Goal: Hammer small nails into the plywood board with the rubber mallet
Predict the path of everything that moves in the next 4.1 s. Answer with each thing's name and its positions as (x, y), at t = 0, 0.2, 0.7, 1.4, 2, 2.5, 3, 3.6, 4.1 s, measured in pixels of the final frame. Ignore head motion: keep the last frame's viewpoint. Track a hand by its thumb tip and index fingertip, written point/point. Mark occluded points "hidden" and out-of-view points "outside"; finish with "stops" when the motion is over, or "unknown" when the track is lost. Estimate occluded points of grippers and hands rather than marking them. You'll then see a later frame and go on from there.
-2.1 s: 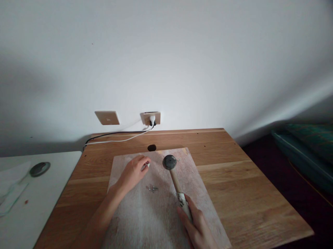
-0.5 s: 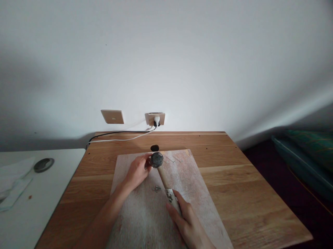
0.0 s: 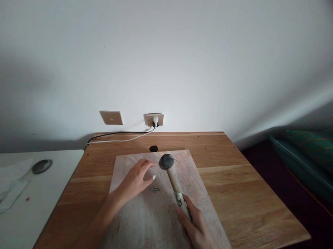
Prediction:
rubber mallet with wooden handle: (177, 189) (181, 191) (180, 192) (180, 192) (179, 192) (162, 183) stops
small metal nail: hidden hidden (157, 189) (145, 165) (148, 165) (146, 164) stops
left hand: (151, 176)/(156, 168) (153, 191)/(156, 190) (152, 190)/(157, 195) (141, 167)/(146, 167) (144, 166)/(150, 166) (142, 167)/(147, 164) (141, 167)/(147, 155) stops

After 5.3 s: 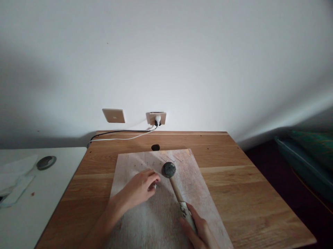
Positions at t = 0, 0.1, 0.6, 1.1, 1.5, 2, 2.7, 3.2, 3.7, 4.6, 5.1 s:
rubber mallet with wooden handle: (179, 196) (178, 196) (178, 195) (178, 195) (179, 194) (160, 186) (155, 183) (155, 184) (162, 184) (177, 194) (177, 193)
small metal nail: (157, 184) (155, 183) (142, 168) (144, 164) (143, 164) (140, 165) stops
small metal nail: hidden hidden (152, 188) (152, 188) (152, 188) (152, 188) (152, 188) (152, 188) (152, 188) (148, 176) (134, 166)
left hand: (150, 186)/(157, 185) (151, 185)/(157, 186) (139, 171)/(143, 171) (139, 165)/(144, 165) (138, 165)/(143, 163) (136, 166)/(143, 157) (136, 166)/(143, 157) (136, 167)/(143, 156) (136, 168)/(142, 158) (144, 177)/(150, 177) (131, 168)/(136, 159)
right hand: (184, 219)/(182, 205) (184, 220)/(182, 204) (184, 219)/(182, 204) (183, 220)/(182, 204) (179, 206)/(179, 209) (159, 200)/(162, 196) (153, 196)/(156, 200) (152, 197)/(155, 199) (160, 198)/(162, 202) (176, 207)/(176, 214) (177, 207)/(178, 208)

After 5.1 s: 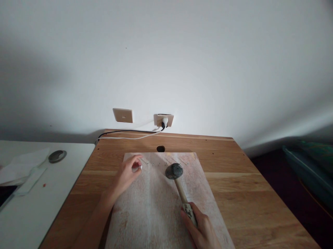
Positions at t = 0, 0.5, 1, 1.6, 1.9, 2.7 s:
rubber mallet with wooden handle: (182, 196) (183, 195) (179, 196) (163, 184) (157, 181) (154, 184)
right hand: (182, 209)/(182, 211) (185, 213)/(185, 206) (182, 212)/(181, 206) (163, 197)/(163, 199) (157, 194)/(157, 196) (155, 196)/(154, 196)

